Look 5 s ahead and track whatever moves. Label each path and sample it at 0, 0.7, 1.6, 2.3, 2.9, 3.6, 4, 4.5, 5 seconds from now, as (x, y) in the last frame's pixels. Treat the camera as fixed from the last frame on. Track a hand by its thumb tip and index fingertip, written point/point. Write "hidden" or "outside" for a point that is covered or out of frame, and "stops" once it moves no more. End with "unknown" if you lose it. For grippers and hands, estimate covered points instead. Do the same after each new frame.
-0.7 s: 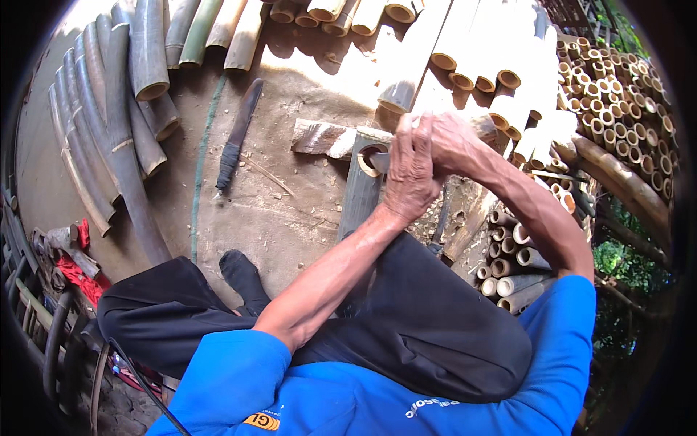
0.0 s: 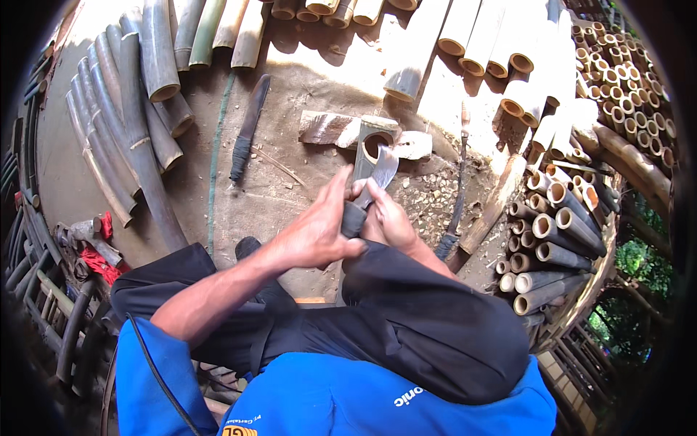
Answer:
carving knife with black-wrapped handle: (360, 205) (356, 219) (337, 189) (317, 200) (319, 183) (369, 153) (326, 164) (337, 194) (351, 223)
left hand: (356, 238)/(357, 172) (346, 244)/(333, 220) (300, 198)/(303, 186) (316, 232)/(303, 222) (301, 212)/(290, 201) (321, 144)/(320, 142) (302, 184)/(293, 173) (299, 204)/(300, 195) (348, 246)/(337, 232)
right hand: (369, 181)/(350, 187) (369, 176)/(357, 195) (365, 169)/(340, 173) (343, 162)/(334, 172) (349, 153)/(339, 155) (369, 147)/(365, 140) (354, 148)/(347, 147) (363, 173)/(341, 175) (364, 177)/(359, 190)

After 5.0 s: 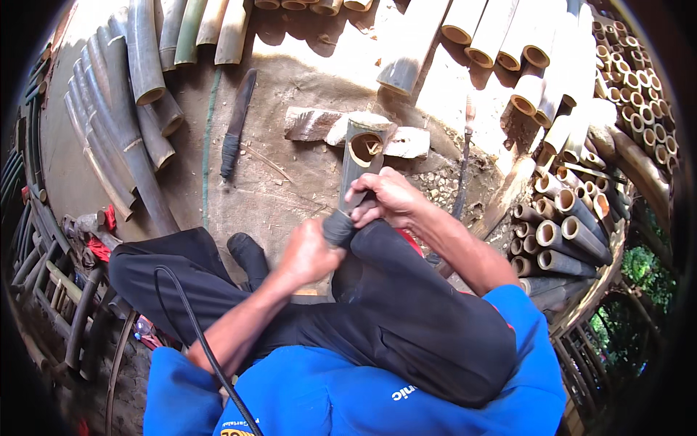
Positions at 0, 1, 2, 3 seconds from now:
carving knife with black-wrapped handle: (342, 223) (357, 223) (327, 160) (392, 209)
left hand: (337, 246)/(328, 231) (363, 250)/(348, 228) (296, 172)/(296, 166) unknown
right hand: (357, 177)/(352, 191) (367, 180)/(359, 195) (350, 133)/(343, 137) (428, 183)/(410, 189)

